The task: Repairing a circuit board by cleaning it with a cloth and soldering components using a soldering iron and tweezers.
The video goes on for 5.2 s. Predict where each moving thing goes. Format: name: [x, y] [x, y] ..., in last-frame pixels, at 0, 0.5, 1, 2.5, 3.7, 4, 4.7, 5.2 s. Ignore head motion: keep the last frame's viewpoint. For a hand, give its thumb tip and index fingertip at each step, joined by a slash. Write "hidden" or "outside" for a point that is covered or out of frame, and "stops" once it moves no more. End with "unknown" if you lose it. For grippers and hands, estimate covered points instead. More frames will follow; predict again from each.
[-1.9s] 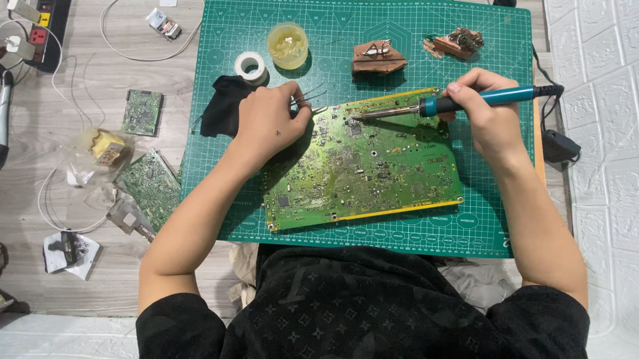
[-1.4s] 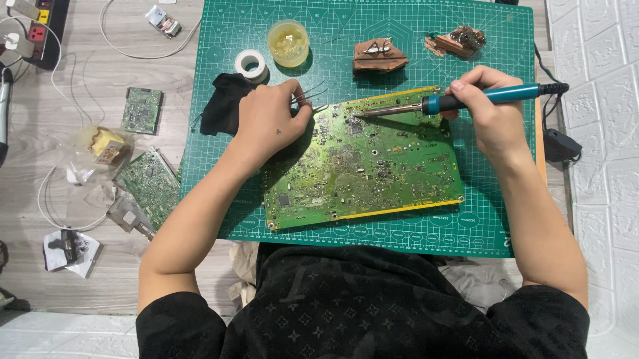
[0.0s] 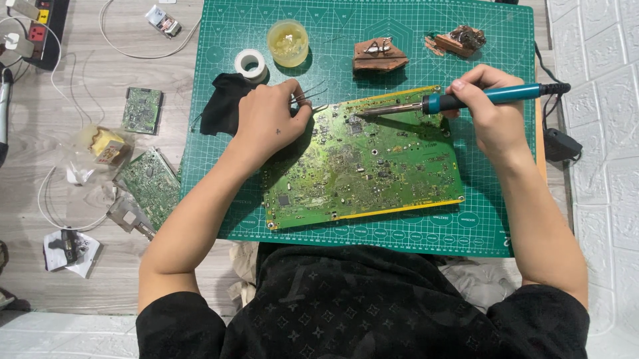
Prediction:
teal-handled soldering iron: [452, 101] [450, 101] [453, 101] [472, 93] [466, 96] stops
right hand: [457, 84]/[455, 90] [455, 83]/[453, 90] [457, 84]/[456, 89] [479, 69]/[478, 78] [468, 73]/[470, 82] [469, 72]/[469, 82] [463, 74]/[463, 80] [465, 76]/[467, 84]

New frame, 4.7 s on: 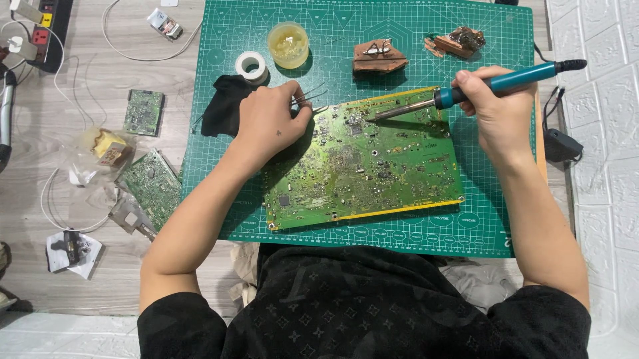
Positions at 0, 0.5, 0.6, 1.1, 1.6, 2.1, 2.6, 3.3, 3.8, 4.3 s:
right hand: [462, 75]/[462, 81] [464, 77]/[466, 85] [465, 75]/[465, 86] [468, 74]/[469, 82] [472, 72]/[473, 82] [478, 70]/[478, 81] stops

